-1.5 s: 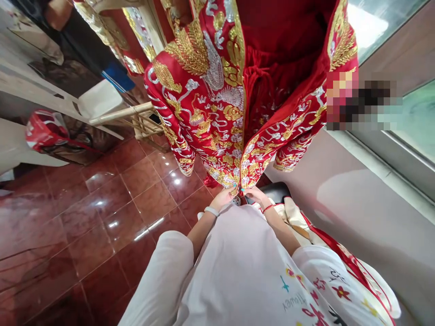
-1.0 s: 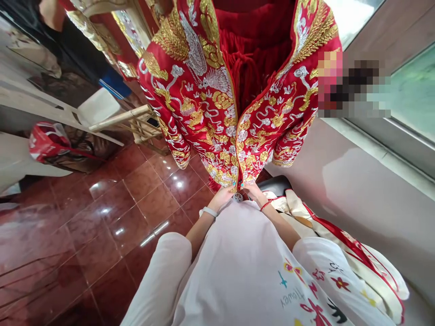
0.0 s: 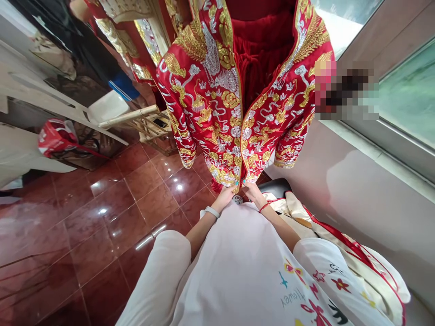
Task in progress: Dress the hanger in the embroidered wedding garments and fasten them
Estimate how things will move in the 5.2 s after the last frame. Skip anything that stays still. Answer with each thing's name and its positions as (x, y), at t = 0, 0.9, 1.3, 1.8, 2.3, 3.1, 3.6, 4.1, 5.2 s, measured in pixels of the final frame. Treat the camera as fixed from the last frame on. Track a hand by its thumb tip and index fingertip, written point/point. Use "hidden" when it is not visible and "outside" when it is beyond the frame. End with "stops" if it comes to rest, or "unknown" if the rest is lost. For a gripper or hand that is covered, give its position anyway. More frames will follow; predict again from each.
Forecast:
red embroidered wedding jacket: (239, 107) (238, 110) (238, 106) (237, 107) (236, 107) (238, 112) (237, 110) (237, 113) (230, 102)
left hand: (239, 184)/(237, 178) (237, 181)/(235, 179) (238, 181)/(237, 179) (239, 181)/(238, 181) (236, 176)/(237, 175) (240, 153)/(241, 151) (239, 149)/(241, 150) (151, 79)/(161, 82) unknown
right hand: (241, 182)/(240, 174) (245, 176)/(248, 180) (240, 181)/(242, 182) (241, 166)/(249, 172) (234, 171)/(242, 178) (240, 141)/(246, 152) (246, 48)/(244, 79) (310, 68)/(310, 60) (245, 85)/(245, 92)

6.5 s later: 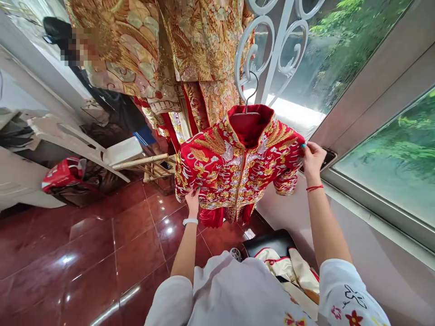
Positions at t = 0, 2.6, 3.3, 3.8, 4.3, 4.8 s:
red embroidered wedding jacket: (239, 165) (239, 164) (244, 162) (233, 174) stops
wooden hanger with black arms: hidden hidden (316, 292) (306, 266) (252, 217) (258, 172)
right hand: (299, 144)/(297, 145) (265, 178)/(272, 178) outside/(350, 325) (332, 290)/(329, 293) (283, 227)/(281, 205) (255, 128)/(246, 140)

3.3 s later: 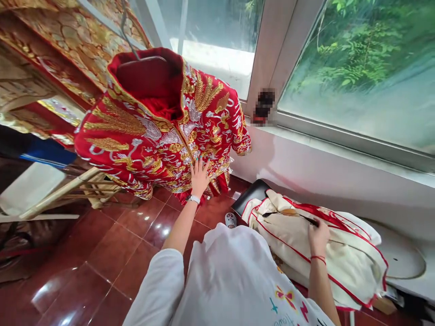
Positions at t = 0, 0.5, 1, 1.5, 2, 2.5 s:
red embroidered wedding jacket: (177, 136) (169, 156) stops
wooden hanger with black arms: (289, 213) (278, 200) (220, 189) (197, 141) (162, 65) (156, 78)
left hand: (207, 176)/(209, 161) (196, 228)/(194, 215) (170, 220)/(176, 213) (141, 189)/(147, 183) (99, 126)/(107, 124) (87, 121)/(94, 123)
right hand: (311, 226)/(312, 220) (298, 207)/(296, 210) (246, 184)/(240, 165) (133, 72)/(152, 102) outside outside

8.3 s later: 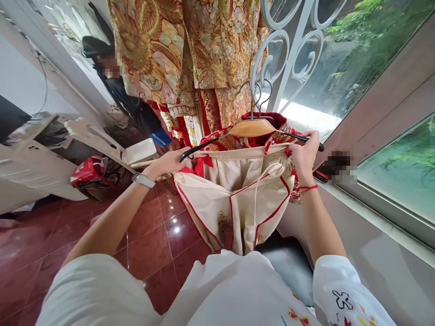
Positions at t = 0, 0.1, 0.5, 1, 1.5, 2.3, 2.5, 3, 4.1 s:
wooden hanger with black arms: (251, 128) (252, 128) (254, 127) (253, 128) (260, 128) (255, 127) (253, 130) (256, 131) (256, 128)
cream garment with red trim: (238, 195) (235, 193) (230, 185) (231, 188) (237, 190) (234, 186) (241, 193) (249, 197) (260, 185)
left hand: (185, 163)/(195, 157) (184, 159)/(195, 154) (175, 137)/(194, 132) (179, 136)/(198, 128) (190, 146)/(208, 142) (201, 124)/(213, 117) (229, 136)/(226, 134) (227, 142)/(228, 138) (227, 144)/(232, 136)
right hand: (291, 148)/(301, 134) (291, 149)/(302, 134) (294, 147)/(306, 135) (295, 148)/(307, 136) (302, 148)/(313, 137) (300, 145)/(307, 129) (293, 151)/(300, 135) (308, 176)/(321, 149) (338, 133)/(333, 137)

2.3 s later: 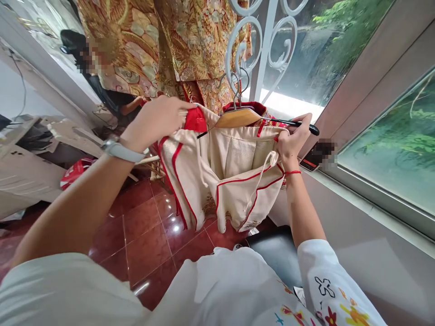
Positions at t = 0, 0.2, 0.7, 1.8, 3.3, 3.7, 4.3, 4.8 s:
cream garment with red trim: (221, 177) (229, 183) (237, 187) (247, 174) (237, 180) (238, 177) (232, 174) (231, 174)
left hand: (181, 116)/(195, 109) (213, 127)/(211, 126) (212, 133)/(214, 130) (212, 135)/(218, 128) (260, 122)/(266, 125) (260, 119)/(266, 123) (193, 148)/(189, 143) (178, 94)/(169, 91)
right hand: (282, 133)/(288, 117) (277, 140)/(283, 123) (292, 163)/(302, 136) (317, 119)/(313, 124) (286, 123)/(277, 113) (268, 118)/(267, 107) (277, 140)/(268, 124) (284, 139)/(269, 127)

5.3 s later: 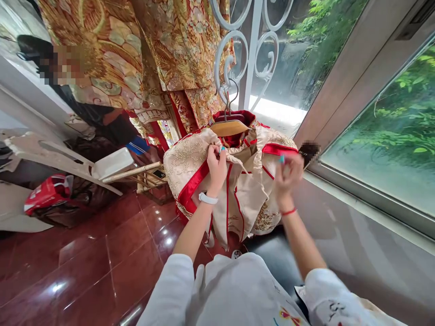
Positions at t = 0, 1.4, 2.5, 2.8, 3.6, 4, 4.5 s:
left hand: (223, 148)/(218, 156) (237, 209)/(236, 213) (232, 201)/(227, 208) (236, 200)/(232, 207) (237, 170)/(233, 180) (237, 189)/(233, 192) (237, 227)/(236, 234)
right hand: (272, 164)/(271, 150) (238, 211)/(245, 205) (236, 215)/(237, 218) (236, 217)/(236, 219) (237, 211)/(235, 211) (237, 213)/(235, 213) (248, 184)/(243, 187)

